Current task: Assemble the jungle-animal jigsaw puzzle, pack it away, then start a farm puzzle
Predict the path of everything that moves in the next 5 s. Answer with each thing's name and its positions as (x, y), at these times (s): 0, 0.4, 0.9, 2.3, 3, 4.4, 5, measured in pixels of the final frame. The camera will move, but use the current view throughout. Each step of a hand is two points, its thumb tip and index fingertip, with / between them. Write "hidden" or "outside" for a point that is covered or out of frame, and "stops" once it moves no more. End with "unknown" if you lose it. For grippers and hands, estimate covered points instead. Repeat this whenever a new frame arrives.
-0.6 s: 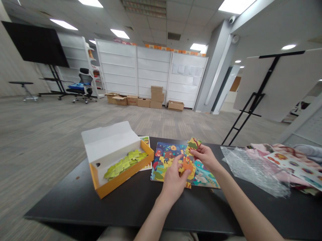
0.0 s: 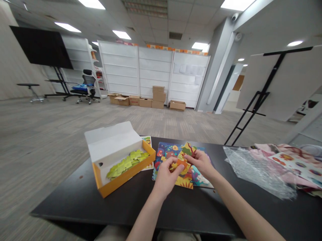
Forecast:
orange and green jungle puzzle section: (184, 160) (183, 161) (174, 162) hidden hidden hidden hidden
red and yellow jungle puzzle section: (185, 181) (185, 181) (185, 181) (185, 177) (186, 177) (186, 174) (179, 167)
left hand: (184, 166)/(183, 165) (184, 168)/(182, 167) (170, 163)/(171, 160) (177, 183)/(178, 174) (180, 187)/(179, 180) (178, 183)/(175, 176) (180, 171)/(178, 172)
right hand: (184, 156)/(184, 158) (186, 154)/(188, 162) (180, 163)/(179, 158) (184, 170)/(188, 165) (186, 162)/(189, 159) (186, 177)/(187, 166) (180, 161)/(177, 162)

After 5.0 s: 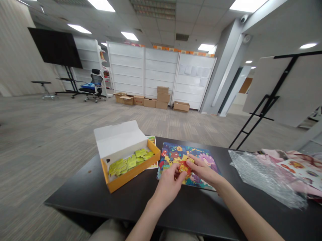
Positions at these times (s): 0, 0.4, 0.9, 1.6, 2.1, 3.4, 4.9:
red and yellow jungle puzzle section: (184, 168) (146, 150) (134, 160) hidden hidden hidden hidden
yellow and green jungle puzzle section: (170, 164) (170, 164) (170, 164) (182, 166) (177, 170) (174, 171) (170, 166)
left hand: (185, 172)/(183, 173) (146, 153)/(145, 149) (137, 160)/(138, 158) (174, 184)/(174, 181) (173, 180)/(172, 179) (174, 184)/(171, 167) (167, 172)/(170, 163)
right hand: (186, 162)/(181, 162) (183, 162)/(183, 159) (179, 170)/(182, 161) (184, 159)/(184, 161) (181, 177)/(180, 167) (177, 172)/(180, 170) (179, 170)/(177, 159)

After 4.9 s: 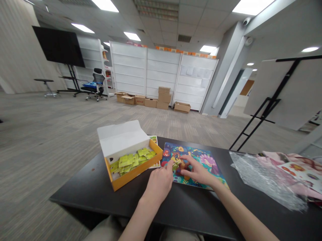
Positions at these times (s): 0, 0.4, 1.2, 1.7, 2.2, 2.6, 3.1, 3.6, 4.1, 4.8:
yellow puzzle box with white lid: (132, 158) (132, 158) (132, 158) (132, 158) (132, 158) (132, 158) (132, 158) (131, 159) (131, 159) (105, 156)
yellow and green jungle puzzle section: (176, 165) (168, 163) (168, 161) (177, 166) (146, 149) (130, 160) hidden hidden hidden hidden
left hand: (169, 172)/(172, 163) (164, 167)/(163, 159) (165, 165)/(165, 158) (180, 170)/(178, 164) (144, 152)/(141, 144) (125, 158)/(126, 154) (113, 154)/(100, 148) (113, 155)/(111, 157) (106, 151)/(105, 153) (81, 159)/(80, 161)
right hand: (181, 170)/(179, 159) (180, 171)/(176, 160) (183, 164)/(180, 166) (181, 161)/(183, 162) (185, 159)/(184, 160) (184, 159)/(184, 162) (185, 159)/(186, 162) (191, 157)/(190, 160) stops

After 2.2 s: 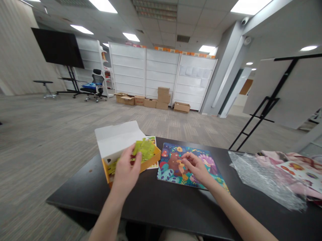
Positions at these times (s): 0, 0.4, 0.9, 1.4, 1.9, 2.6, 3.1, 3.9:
yellow puzzle box with white lid: (130, 157) (130, 157) (130, 157) (130, 160) (128, 159) (103, 156) (106, 158) (106, 158)
yellow and green jungle puzzle section: (144, 149) (128, 160) hidden hidden hidden hidden hidden hidden
left hand: (141, 153)/(138, 145) (123, 159)/(123, 155) (110, 155)/(98, 149) (111, 156)/(109, 158) (103, 152)/(103, 154) (78, 160)/(77, 162) (90, 161)/(81, 157) (93, 160)/(77, 154)
right hand: (183, 159)/(182, 160) (182, 159)/(182, 162) (184, 159)/(184, 162) (190, 158)/(189, 160) (188, 159)/(187, 162) (190, 159)/(189, 160) (227, 161)/(232, 162) (245, 151)/(243, 150)

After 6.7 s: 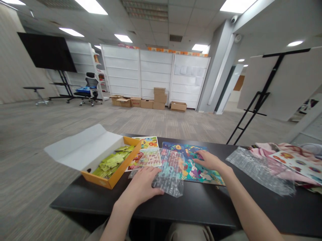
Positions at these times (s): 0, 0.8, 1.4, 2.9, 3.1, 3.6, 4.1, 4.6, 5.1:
clear printed plastic bag: (162, 171) (165, 169) (160, 167) (160, 162) stops
blue puzzle section with purple flower: (206, 151) (206, 151) (206, 151) (212, 152) (213, 152) (213, 153) (214, 152) (216, 150) (211, 152)
left hand: (160, 189)/(161, 172) (157, 176)/(164, 174) (174, 193)/(173, 176) (176, 188)/(177, 180) stops
right hand: (194, 159)/(195, 154) (202, 154)/(204, 152) (200, 150)/(204, 148) (210, 149)/(213, 147) (213, 150)/(214, 149) (211, 154)/(208, 152) (211, 152)/(210, 150) (213, 149)/(213, 148) (209, 151)/(207, 150)

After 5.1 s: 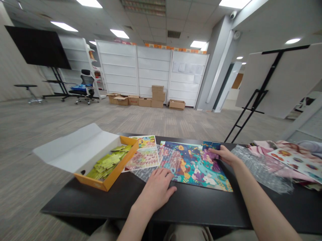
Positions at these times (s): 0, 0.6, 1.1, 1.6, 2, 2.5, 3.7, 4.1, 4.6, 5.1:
blue puzzle section with purple flower: (211, 152) (205, 149) (186, 157) (184, 157) (183, 156) (183, 159) (175, 155) (177, 155) (177, 157) (172, 153)
left hand: (174, 189)/(175, 180) (175, 187)/(175, 179) (182, 166)/(175, 154) (178, 168)/(178, 160) (180, 158)/(176, 158) (181, 162)/(173, 155) (174, 155)/(171, 154) (176, 157)/(172, 154) (181, 162)/(176, 160) (173, 154)/(167, 152)
right hand: (208, 150)/(207, 148) (203, 146)/(203, 145) (184, 153)/(184, 151) (182, 154)/(183, 153) (182, 154)/(182, 153) (182, 153)/(183, 155) (182, 155)/(182, 158) (179, 159)/(180, 157) (178, 158)/(181, 156) (179, 157)/(179, 158)

